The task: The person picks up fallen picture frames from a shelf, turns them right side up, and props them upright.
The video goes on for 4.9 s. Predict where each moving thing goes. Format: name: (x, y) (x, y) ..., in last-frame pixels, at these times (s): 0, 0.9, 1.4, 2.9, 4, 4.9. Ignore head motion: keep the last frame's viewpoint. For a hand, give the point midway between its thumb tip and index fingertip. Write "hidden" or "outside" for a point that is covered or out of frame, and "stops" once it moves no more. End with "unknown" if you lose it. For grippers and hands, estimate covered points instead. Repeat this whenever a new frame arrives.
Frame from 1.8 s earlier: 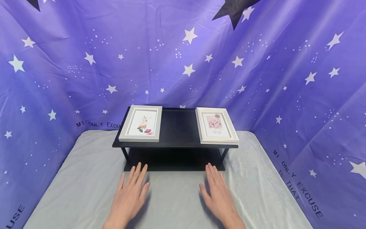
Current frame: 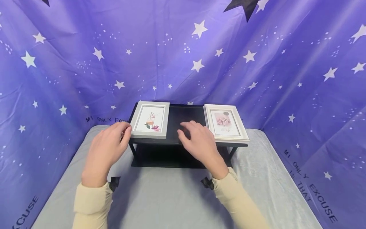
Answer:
gray picture frame with botanical print: (150, 119) (150, 119) (151, 119) (152, 104) (154, 110) (154, 110)
left hand: (131, 130) (133, 124) (132, 124) (135, 115) (139, 120) (141, 120)
right hand: (182, 129) (171, 125) (169, 125) (173, 116) (175, 122) (177, 113)

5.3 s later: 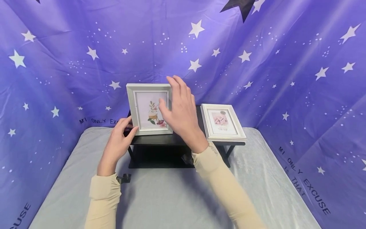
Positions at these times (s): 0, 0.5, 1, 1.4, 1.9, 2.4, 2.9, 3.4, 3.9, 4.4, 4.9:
gray picture frame with botanical print: (151, 110) (151, 109) (151, 110) (154, 102) (157, 99) (160, 100) (161, 101) stops
left hand: (137, 121) (137, 122) (139, 124) (140, 121) (153, 124) (163, 124) (165, 125) (164, 125) (159, 120) (155, 113) (159, 117)
right hand: (166, 89) (148, 92) (148, 93) (148, 89) (153, 90) (158, 88) stops

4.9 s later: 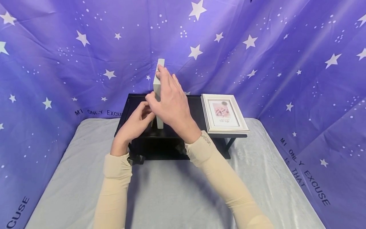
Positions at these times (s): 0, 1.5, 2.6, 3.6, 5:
gray picture frame with botanical print: (160, 94) (155, 94) (147, 94) stops
left hand: (157, 109) (140, 105) (136, 108) (134, 109) (134, 102)
right hand: (158, 78) (150, 79) (135, 83) (133, 84) (151, 62)

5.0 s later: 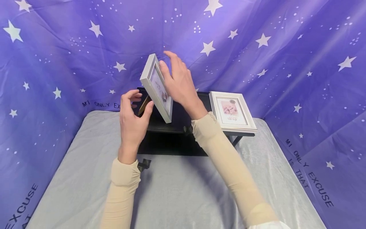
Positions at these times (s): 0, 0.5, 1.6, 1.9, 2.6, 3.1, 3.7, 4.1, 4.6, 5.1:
gray picture frame with botanical print: (158, 88) (158, 89) (160, 89) (161, 90) (162, 89) (164, 90) (165, 90) (165, 90) (165, 92) (163, 94)
left hand: (147, 96) (161, 103) (161, 107) (161, 106) (158, 103) (155, 101) (153, 99) (150, 98) (148, 94) (148, 92)
right hand: (165, 56) (169, 75) (171, 83) (174, 84) (177, 87) (181, 90) (184, 93) (186, 93) (185, 99) (183, 104)

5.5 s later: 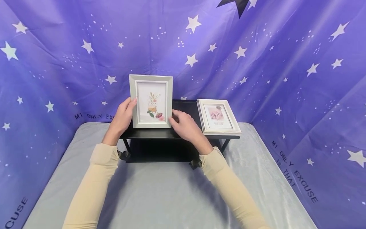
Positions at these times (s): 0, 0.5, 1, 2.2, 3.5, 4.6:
left hand: (138, 101) (128, 91) (133, 82) (200, 121) (205, 118) (207, 117)
right hand: (171, 113) (182, 113) (198, 112) (241, 114) stops

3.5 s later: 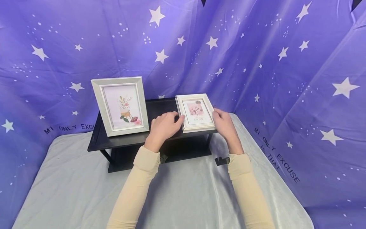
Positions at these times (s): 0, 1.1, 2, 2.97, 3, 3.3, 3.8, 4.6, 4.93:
white picture frame with pink flower print: (197, 112) (197, 109) (197, 100) (198, 99) stops
left hand: (183, 115) (185, 115) (182, 106) (181, 107) (181, 107) (184, 112) (184, 112) (183, 115) (183, 115)
right hand: (217, 109) (218, 106) (218, 101) (219, 102) (219, 103) (221, 102) (213, 86) (179, 80) (180, 81)

